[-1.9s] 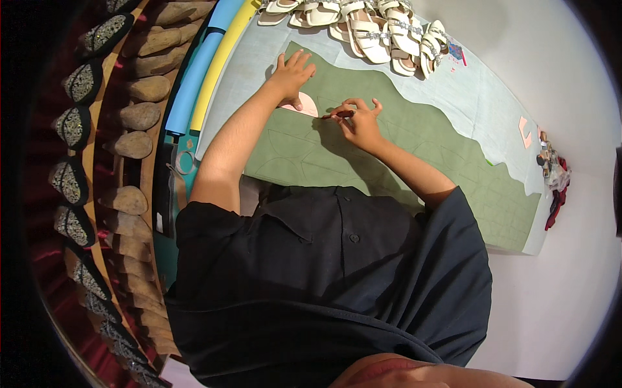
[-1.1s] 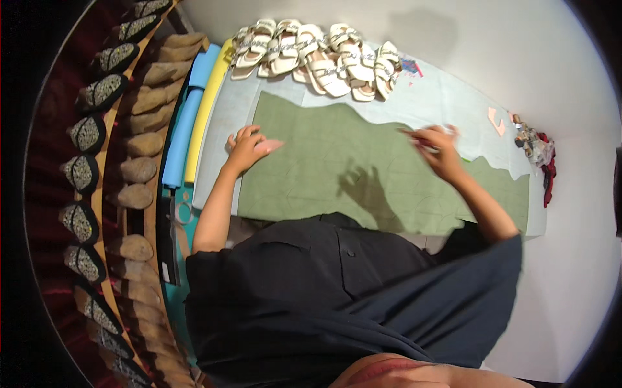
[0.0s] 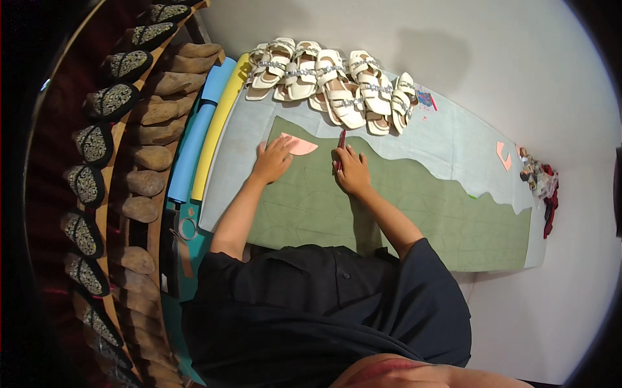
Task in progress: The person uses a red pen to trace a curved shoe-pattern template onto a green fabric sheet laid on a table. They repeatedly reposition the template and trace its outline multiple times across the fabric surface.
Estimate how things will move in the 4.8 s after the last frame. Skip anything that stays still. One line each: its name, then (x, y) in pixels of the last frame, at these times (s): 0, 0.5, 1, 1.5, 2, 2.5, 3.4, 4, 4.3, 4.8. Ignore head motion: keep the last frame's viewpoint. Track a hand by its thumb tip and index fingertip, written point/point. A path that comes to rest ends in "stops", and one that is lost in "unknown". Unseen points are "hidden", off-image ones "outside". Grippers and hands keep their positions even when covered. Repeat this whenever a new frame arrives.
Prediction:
red pen: (341, 147) (340, 145) (341, 147) (315, 143) (309, 148) (310, 149) (289, 137) (298, 130) (323, 138) (328, 162)
pink half-moon pattern template: (299, 145) (297, 153) (296, 147) (292, 147) (288, 150) (289, 150) (287, 151) (292, 151) (292, 151) (297, 152)
left hand: (291, 157)/(295, 141) (291, 162)/(290, 145) (290, 145)/(286, 140) (279, 151)/(279, 142) (275, 154)/(275, 148) (288, 165)/(290, 151) (302, 175)/(297, 160) (301, 173)/(298, 160) (296, 170)/(299, 156) (285, 155)/(294, 155)
right hand: (337, 164)/(338, 150) (339, 164)/(338, 148) (339, 166)/(338, 149) (309, 159)/(310, 147) (307, 161)/(305, 150) (303, 161)/(306, 150) (284, 137)/(287, 136) (294, 129)/(299, 131) (319, 137)/(321, 138) (323, 160)/(325, 160)

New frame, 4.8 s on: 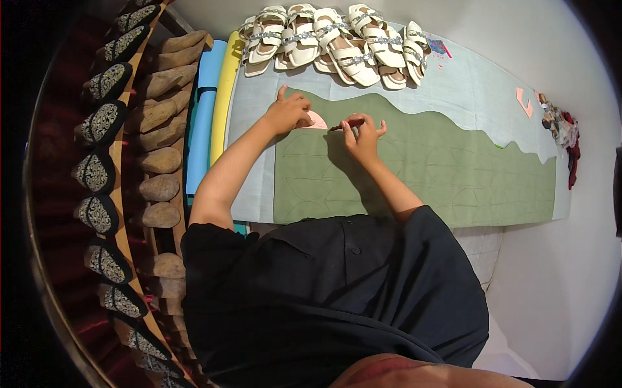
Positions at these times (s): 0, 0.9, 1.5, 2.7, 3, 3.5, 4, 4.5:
red pen: (347, 125) (307, 142) (350, 128) (374, 114) (374, 117) (362, 108) (369, 115) (362, 117)
pink half-moon pattern template: (312, 120) (308, 121) (309, 120) (352, 122) (349, 122) (343, 126) (344, 123) (338, 118)
left hand: (300, 125)/(309, 123) (301, 120)/(313, 100) (300, 122)/(309, 108) (347, 102)/(345, 92) (322, 111)/(321, 97) (318, 105)/(319, 93) (314, 113)/(313, 97) (313, 112)/(313, 95)
right hand: (341, 125)/(343, 124) (307, 144)/(301, 138) (346, 128)/(345, 127) (373, 129)/(371, 117) (360, 130)/(363, 114) (361, 128)/(356, 118) (351, 131)/(358, 116) (344, 127)/(353, 115)

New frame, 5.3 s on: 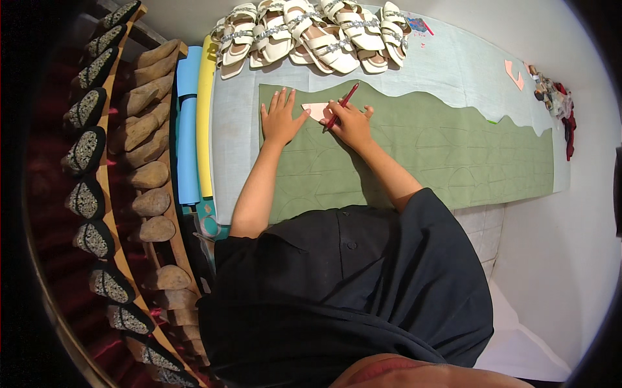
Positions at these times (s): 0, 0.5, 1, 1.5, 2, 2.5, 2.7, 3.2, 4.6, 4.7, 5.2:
red pen: (341, 107) (343, 107) (349, 93) (323, 95) (326, 93) (366, 91) (369, 93) (314, 129) (353, 115) (356, 112) (366, 91)
left hand: (308, 112)/(292, 90) (305, 112)/(295, 92) (333, 136)/(325, 115) (333, 132)/(321, 124) (328, 132)/(323, 122) (316, 116)/(323, 115) (318, 113)/(325, 96) (310, 107)/(318, 74) (316, 114)/(310, 75) stops
right hand: (322, 123)/(330, 106) (327, 122)/(331, 105) (335, 94)/(335, 86) (320, 91)/(320, 95) (324, 89)/(325, 95) (364, 85)/(365, 96) (365, 88)/(366, 94) (307, 129)/(308, 124) (349, 117)/(349, 116) (351, 113)/(351, 112) (361, 90)/(363, 89)

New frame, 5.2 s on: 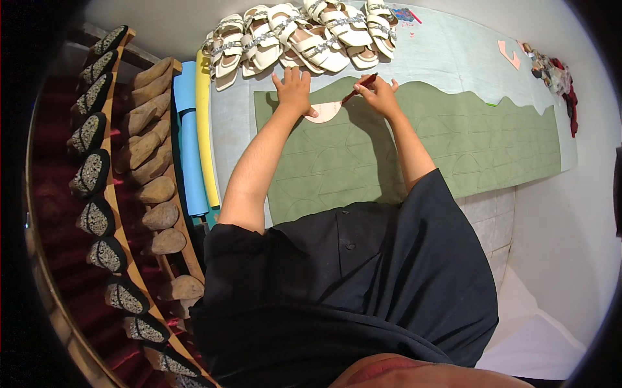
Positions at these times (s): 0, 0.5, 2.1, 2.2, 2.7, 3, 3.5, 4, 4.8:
red pen: (361, 87) (400, 89) (363, 102) (363, 102) (381, 110) (359, 121) (375, 117) (402, 115) (355, 102)
pink half-moon pattern template: (324, 112) (324, 110) (350, 108) (352, 108) (356, 107) (358, 107) (357, 107) (362, 108) (352, 113)
left hand: (313, 115)/(305, 80) (315, 116)/(311, 106) (332, 120)/(329, 99) (338, 125)/(341, 105) (341, 106)/(337, 80) (344, 111)/(346, 74) (345, 112)/(345, 78) (346, 108)/(348, 105) (376, 141)/(361, 116)
right hand: (355, 87)/(357, 86) (394, 85)/(392, 83) (364, 116)/(359, 101) (365, 115)/(360, 100) (376, 110)/(377, 108) (353, 123)/(355, 119) (368, 118)/(370, 116) (396, 113)/(400, 112) (351, 103)/(354, 101)

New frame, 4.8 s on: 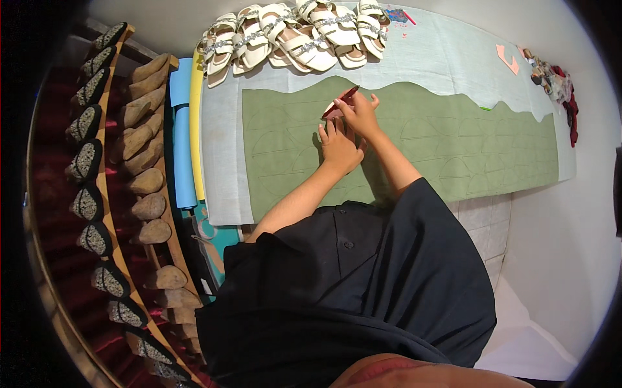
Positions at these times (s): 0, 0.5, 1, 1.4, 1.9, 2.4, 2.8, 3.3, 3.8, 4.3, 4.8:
red pen: (340, 102) (341, 95) (371, 90) (340, 97) (360, 85) (388, 108) (409, 103) (430, 120) (451, 91) (409, 95) (401, 89)
pink half-moon pattern template: (338, 113) (339, 110) (344, 108) (339, 110) (344, 108) (345, 107) (350, 107) (348, 108) (399, 95) (387, 102) (380, 93)
left hand: (362, 141)/(347, 116) (359, 141)/(346, 117) (356, 140)/(347, 116) (354, 139)/(345, 117) (353, 139)/(346, 116) (351, 137)/(346, 115) (343, 119)/(337, 101) (345, 108)/(337, 101) (391, 91)/(386, 88) (382, 101)/(376, 99) (339, 93)/(329, 82)
right hand: (336, 102)/(340, 100) (338, 95)/(342, 93) (366, 89)/(368, 88) (337, 97)/(340, 96) (356, 84)/(361, 85) (385, 105)/(386, 105) (404, 100)/(407, 100) (425, 118)/(426, 114) (442, 90)/(442, 83) (399, 104)/(403, 96) (401, 102)/(394, 95)

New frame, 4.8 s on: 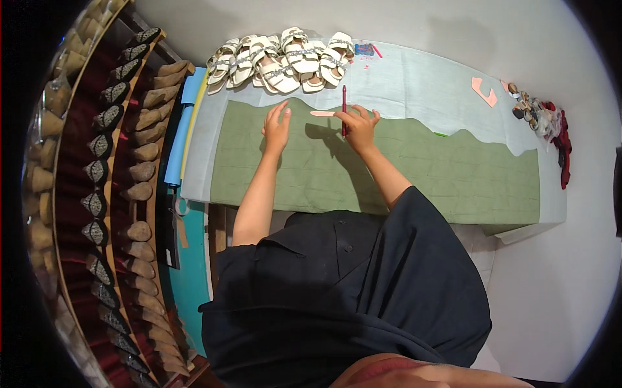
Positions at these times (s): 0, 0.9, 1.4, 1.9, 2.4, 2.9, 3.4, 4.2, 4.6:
red pen: (344, 111) (339, 124) (339, 124) (340, 122) (324, 106) (323, 109) (348, 113) (335, 149) (309, 143)
pink half-moon pattern template: (325, 113) (323, 127) (322, 128) (323, 127) (322, 130) (321, 129) (326, 128) stops
left hand: (289, 110)/(286, 102) (312, 144)/(297, 128) (308, 143)/(297, 127) (331, 148)/(327, 133) (333, 150)/(328, 141) (333, 150)/(328, 142) (330, 149)/(329, 134) (319, 132)/(328, 114) (313, 130)/(330, 91)
right hand: (345, 123)/(335, 115) (332, 137)/(334, 129) (333, 137)/(333, 126) (336, 133)/(333, 121) (319, 107)/(318, 104) (320, 110)/(320, 108) (345, 113)/(346, 113) (332, 155)/(329, 148) (307, 147)/(302, 140)

